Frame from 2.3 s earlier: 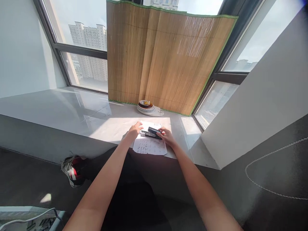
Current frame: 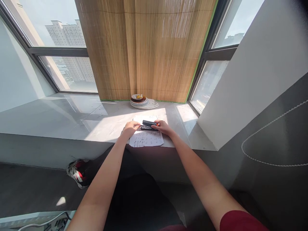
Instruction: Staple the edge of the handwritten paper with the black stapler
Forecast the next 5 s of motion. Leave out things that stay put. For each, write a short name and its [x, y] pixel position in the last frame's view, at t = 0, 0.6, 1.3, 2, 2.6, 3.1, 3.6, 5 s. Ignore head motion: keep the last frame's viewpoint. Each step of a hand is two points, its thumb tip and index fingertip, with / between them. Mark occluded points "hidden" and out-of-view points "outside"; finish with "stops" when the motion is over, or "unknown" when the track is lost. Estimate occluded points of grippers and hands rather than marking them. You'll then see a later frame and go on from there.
black stapler: [150, 125] [151, 125] [167, 127] [167, 127] [167, 127] [167, 127] [150, 128] [164, 119]
handwritten paper: [146, 134] [146, 134] [150, 135] [153, 136] [119, 135] [152, 136] [149, 136] [145, 136]
left hand: [139, 126]/[141, 126] [146, 130]/[147, 123] [136, 124]/[137, 124] [137, 117]/[136, 126] [137, 118]/[133, 127] [135, 122]/[139, 123] [138, 130]/[142, 125] [155, 126]/[158, 123]

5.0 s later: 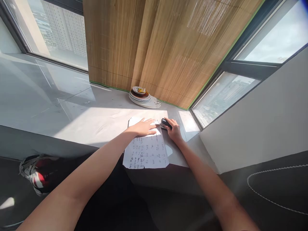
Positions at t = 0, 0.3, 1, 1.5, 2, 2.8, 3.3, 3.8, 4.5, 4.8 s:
black stapler: [166, 124] [164, 122] [160, 123] [161, 122] [160, 122] [162, 122] [168, 120] [153, 115] [149, 122] [150, 122]
handwritten paper: [145, 145] [143, 145] [150, 136] stops
left hand: [157, 132]/[159, 128] [156, 133]/[159, 129] [157, 134]/[158, 131] [157, 134]/[159, 130] [158, 134]/[159, 132] [157, 134]/[159, 131] [153, 131]/[155, 130] [147, 129]/[147, 118] [135, 116]/[137, 111] [135, 111]/[135, 111]
right hand: [166, 125]/[163, 118] [165, 123]/[161, 116] [163, 122]/[159, 118] [164, 122]/[159, 119] [163, 122]/[158, 118] [164, 122]/[159, 117] [167, 121]/[169, 121] [152, 120]/[153, 117] [157, 117]/[156, 115] [158, 121]/[156, 120]

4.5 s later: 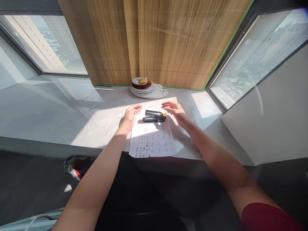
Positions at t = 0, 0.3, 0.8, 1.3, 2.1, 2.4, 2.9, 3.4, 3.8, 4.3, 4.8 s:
left hand: [139, 112]/[139, 107] [137, 107]/[137, 107] [138, 106]/[137, 107] [135, 106]/[137, 107] [132, 104]/[137, 106] [137, 105]/[145, 106] [132, 104]/[141, 101] [123, 101]/[132, 98] [134, 100]/[143, 100] [152, 101]/[159, 105] [128, 106]/[128, 107]
right hand: [163, 109]/[161, 107] [164, 113]/[162, 113] [161, 113]/[163, 115] [160, 112]/[163, 115] [155, 118]/[155, 115] [156, 117]/[153, 113] [157, 118]/[153, 118] [153, 116]/[155, 112] [153, 113]/[153, 108] [155, 114]/[153, 115] [182, 108]/[180, 107]

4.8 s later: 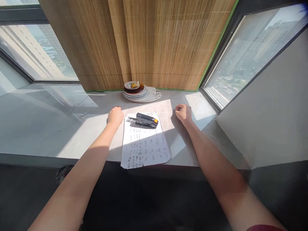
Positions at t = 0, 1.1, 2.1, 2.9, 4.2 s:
black stapler: [145, 121] [145, 121] [145, 121] [145, 120] [153, 119]
handwritten paper: [144, 140] [144, 140] [144, 140] [144, 140] [174, 139]
left hand: [121, 111]/[120, 112] [126, 106]/[128, 111] [135, 120]/[136, 118] [138, 129]/[140, 121] [122, 114]/[124, 119]
right hand: [177, 111]/[174, 110] [165, 112]/[162, 112] [161, 114]/[158, 115] [146, 123]/[141, 117] [172, 112]/[170, 109]

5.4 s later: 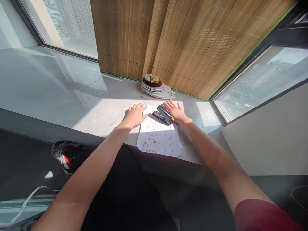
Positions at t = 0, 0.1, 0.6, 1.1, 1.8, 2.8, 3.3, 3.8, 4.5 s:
black stapler: [163, 116] [163, 116] [181, 114] [184, 113] [177, 111] [174, 112] [180, 110] [182, 106] [164, 116]
left hand: [146, 114]/[148, 111] [149, 117]/[151, 114] [147, 119]/[150, 115] [171, 120]/[174, 117] [172, 124]/[175, 118] [171, 126]/[175, 120] [172, 125]/[175, 117] [171, 122]/[171, 114] [154, 102]/[157, 99]
right hand: [165, 110]/[162, 103] [166, 109]/[164, 103] [180, 115]/[180, 111] [184, 116]/[181, 110] [179, 111]/[173, 106] [176, 112]/[169, 108] [181, 110]/[179, 103] [180, 107]/[181, 109] [171, 114]/[169, 111]

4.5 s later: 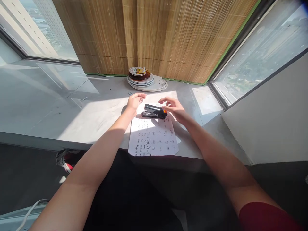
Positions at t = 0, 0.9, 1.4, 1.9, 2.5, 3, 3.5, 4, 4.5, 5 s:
black stapler: [154, 112] [155, 112] [162, 101] [162, 98] [155, 116] stops
left hand: [142, 97]/[146, 93] [134, 95]/[137, 93] [136, 91]/[142, 88] unknown
right hand: [161, 108]/[159, 105] [164, 107]/[162, 105] [162, 106]/[160, 101] [164, 103]/[162, 99] [154, 114]/[148, 103] [152, 116]/[144, 107] [157, 109]/[149, 104] [176, 104]/[172, 105] [180, 103]/[175, 101] [170, 100]/[166, 101]

